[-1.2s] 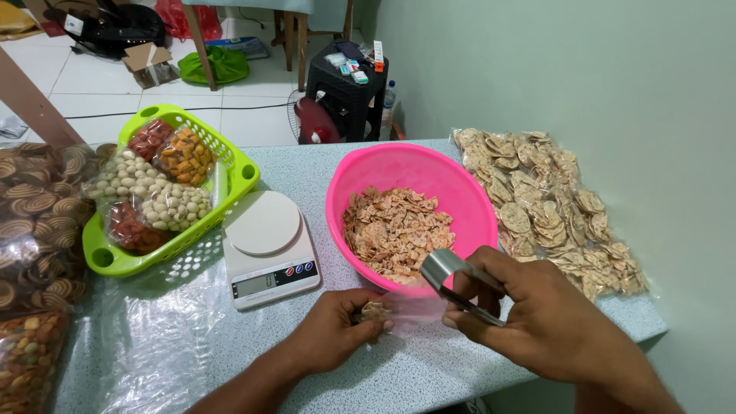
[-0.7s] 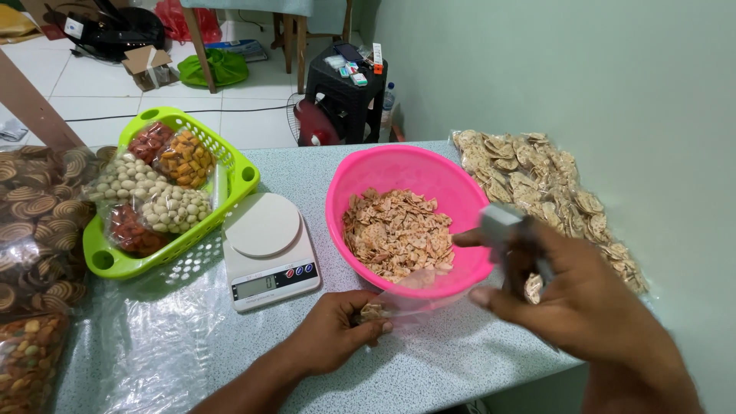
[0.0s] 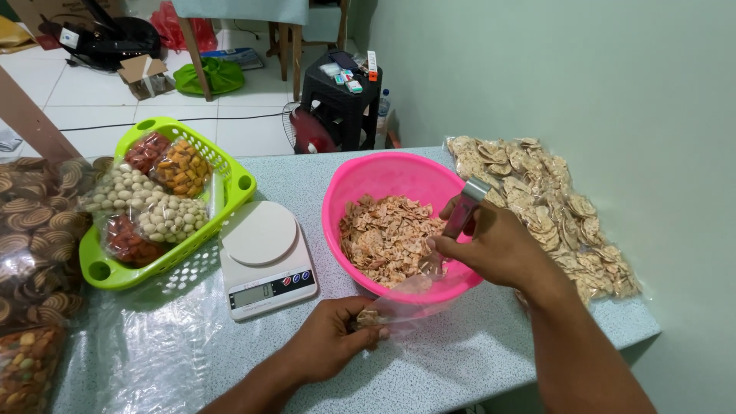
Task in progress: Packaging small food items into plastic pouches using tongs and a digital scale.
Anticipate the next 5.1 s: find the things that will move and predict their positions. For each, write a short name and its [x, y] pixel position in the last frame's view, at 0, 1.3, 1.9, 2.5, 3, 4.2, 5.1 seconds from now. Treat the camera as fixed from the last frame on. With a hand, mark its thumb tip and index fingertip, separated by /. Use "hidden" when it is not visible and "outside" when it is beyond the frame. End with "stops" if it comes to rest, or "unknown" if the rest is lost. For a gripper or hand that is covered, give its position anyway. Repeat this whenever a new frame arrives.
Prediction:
metal tongs: [455, 225] [580, 199] [575, 194] [538, 195] [554, 191] [498, 202] [526, 196]
right hand: [431, 244]/[440, 230] [533, 226]/[549, 192] [525, 224]/[537, 185] [508, 226]/[514, 185] [513, 225]/[518, 172] [470, 220]/[474, 198] [502, 226]/[499, 185]

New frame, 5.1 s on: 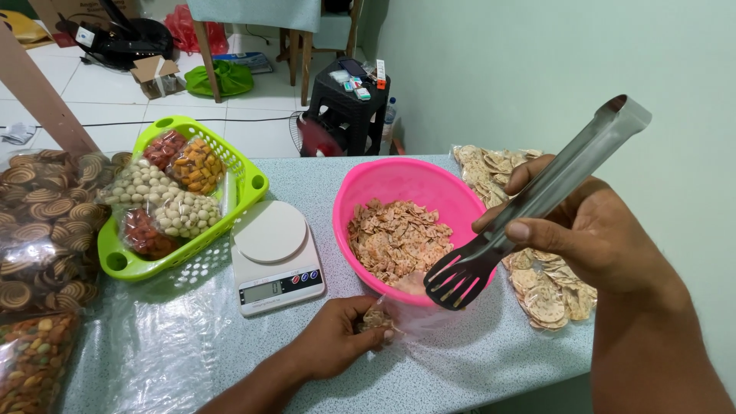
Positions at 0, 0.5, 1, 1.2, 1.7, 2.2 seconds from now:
metal tongs: [535, 201] [587, 210] [455, 260] [454, 245] [525, 251] [469, 286]
left hand: [390, 336]/[397, 326] [388, 336]/[394, 328] [390, 337]/[396, 329] [391, 340]/[401, 329] [391, 337]/[397, 331] [394, 353]/[400, 327]
right hand: [511, 229]/[508, 190] [552, 237]/[550, 209] [450, 299]/[454, 284] [449, 284]/[457, 270] [477, 281]/[492, 275] [447, 311]/[466, 299]

